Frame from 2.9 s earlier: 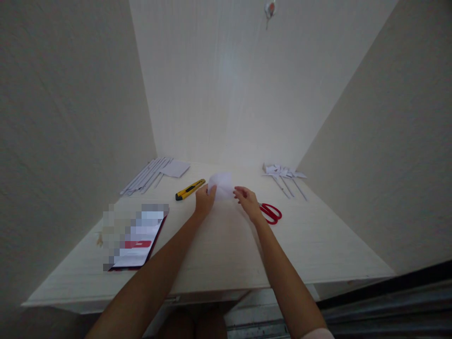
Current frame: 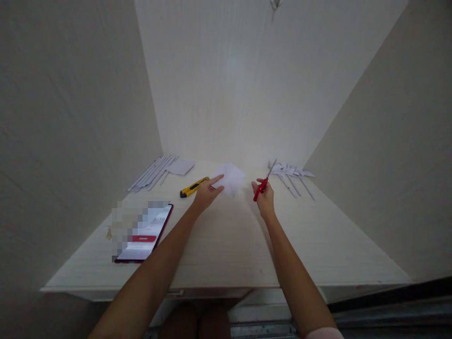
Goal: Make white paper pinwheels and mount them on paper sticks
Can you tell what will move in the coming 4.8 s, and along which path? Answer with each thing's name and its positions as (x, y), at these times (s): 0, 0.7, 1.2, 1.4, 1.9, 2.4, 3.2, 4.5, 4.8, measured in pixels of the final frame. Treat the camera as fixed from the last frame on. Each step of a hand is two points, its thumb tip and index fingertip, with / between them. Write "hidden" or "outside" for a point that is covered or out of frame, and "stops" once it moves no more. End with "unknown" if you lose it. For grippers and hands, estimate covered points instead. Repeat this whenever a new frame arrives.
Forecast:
creased white paper square: (230, 178) (217, 165) (219, 167) (221, 167) stops
red-handled scissors: (264, 184) (238, 199) (233, 202) stops
left hand: (223, 187)/(222, 176) (211, 176)/(209, 165) (214, 180)/(212, 169) (215, 179)/(213, 169) stops
right hand: (252, 182)/(256, 180) (238, 198)/(229, 206) (236, 199)/(225, 212) (238, 200)/(225, 212) (241, 199)/(223, 212) (241, 199)/(224, 211) (241, 198)/(224, 212) (241, 196)/(229, 212) (241, 195)/(230, 212)

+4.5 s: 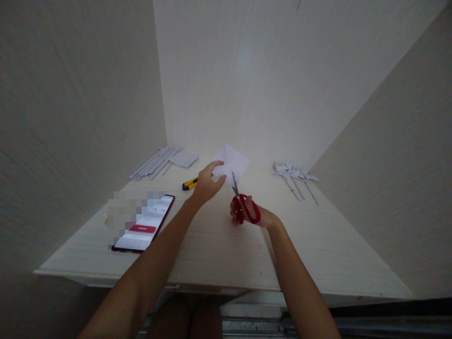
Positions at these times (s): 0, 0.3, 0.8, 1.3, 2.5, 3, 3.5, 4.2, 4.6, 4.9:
right hand: (248, 195)/(233, 210) (247, 194)/(234, 210) (243, 195)/(235, 210) (241, 195)/(236, 210) (240, 195)/(236, 211) (238, 195)/(236, 211) stops

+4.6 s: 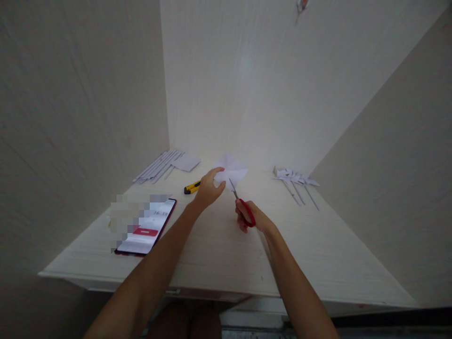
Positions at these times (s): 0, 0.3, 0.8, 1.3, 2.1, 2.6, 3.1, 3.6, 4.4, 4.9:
creased white paper square: (231, 170) (231, 170) (230, 169) (226, 166) (233, 187) (237, 186) (250, 178) (242, 179) (224, 168) (219, 161)
red-handled scissors: (239, 202) (239, 202) (239, 202) (240, 207) (261, 190) (258, 192) (264, 192) (259, 192) (256, 194) (251, 198)
left hand: (223, 181)/(224, 170) (223, 181)/(224, 170) (223, 181)/(223, 170) (219, 175)/(219, 168) (228, 183)/(221, 161) (229, 188)/(227, 176) (227, 177)/(234, 184) (235, 188)/(234, 196) (219, 178)/(221, 186) (217, 171)/(219, 178)
right hand: (236, 200)/(239, 217) (237, 200)/(239, 217) (240, 203)/(234, 215) (242, 213)/(231, 219) (252, 187)/(252, 185) (248, 192)/(252, 194) (253, 189)/(258, 193) (249, 189)/(252, 195) (246, 190)/(249, 195) (247, 193)/(239, 196)

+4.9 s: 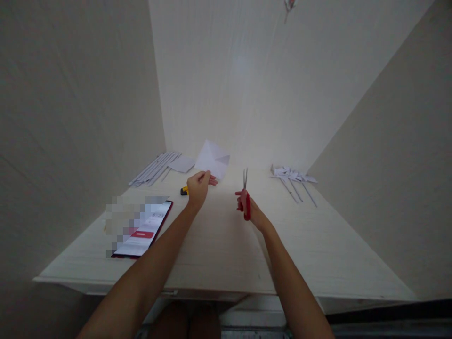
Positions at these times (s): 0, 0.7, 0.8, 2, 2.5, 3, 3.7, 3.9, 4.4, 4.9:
creased white paper square: (213, 161) (224, 165) stops
red-handled scissors: (246, 196) (236, 200) stops
left hand: (211, 171)/(214, 177) (222, 176)/(224, 185) (222, 176)/(224, 185) stops
right hand: (241, 191)/(234, 195) (238, 194)/(223, 205) (239, 193)/(223, 205) (241, 194)/(223, 205) (239, 195)/(223, 206) (240, 195)/(223, 206) (240, 194)/(223, 207) (239, 194)/(224, 207) (238, 194)/(226, 210) (238, 194)/(228, 210)

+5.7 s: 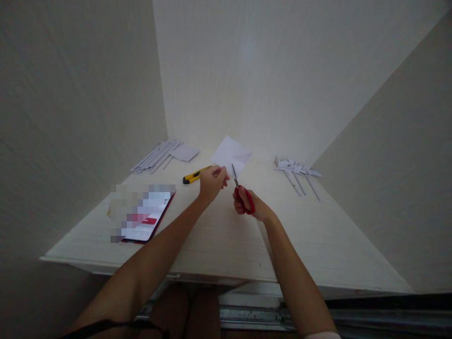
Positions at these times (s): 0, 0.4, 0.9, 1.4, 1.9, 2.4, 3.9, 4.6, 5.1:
creased white paper square: (231, 154) (231, 154) (230, 155) (231, 156) (230, 156) (230, 156) (243, 170) (243, 167) (227, 154)
red-handled scissors: (239, 189) (239, 189) (239, 189) (240, 189) (240, 190) (241, 189) (264, 178) (263, 177) (256, 180)
left hand: (227, 168)/(228, 178) (227, 168)/(227, 178) (227, 167)/(228, 178) (227, 168)/(228, 179) (227, 168)/(228, 179) (226, 168)/(227, 179) (229, 170)/(227, 168) (235, 173)/(235, 183) (220, 162)/(221, 172)
right hand: (239, 186)/(238, 199) (239, 187)/(240, 200) (238, 187)/(242, 200) (238, 187)/(241, 201) (238, 187)/(241, 202) (239, 187)/(243, 203) (253, 180)/(260, 185) (256, 175)/(252, 180) unknown

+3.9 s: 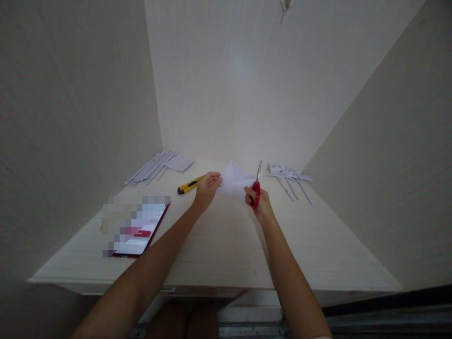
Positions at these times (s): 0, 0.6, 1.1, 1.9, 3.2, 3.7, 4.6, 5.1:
creased white paper square: (236, 179) (236, 176) (220, 164) (217, 163) (228, 167) stops
red-handled scissors: (256, 186) (255, 185) (248, 188) (239, 193) (232, 199) stops
left hand: (223, 179)/(221, 177) (228, 181)/(229, 192) (214, 171)/(215, 182) (209, 170)/(212, 180) (219, 174)/(220, 185) stops

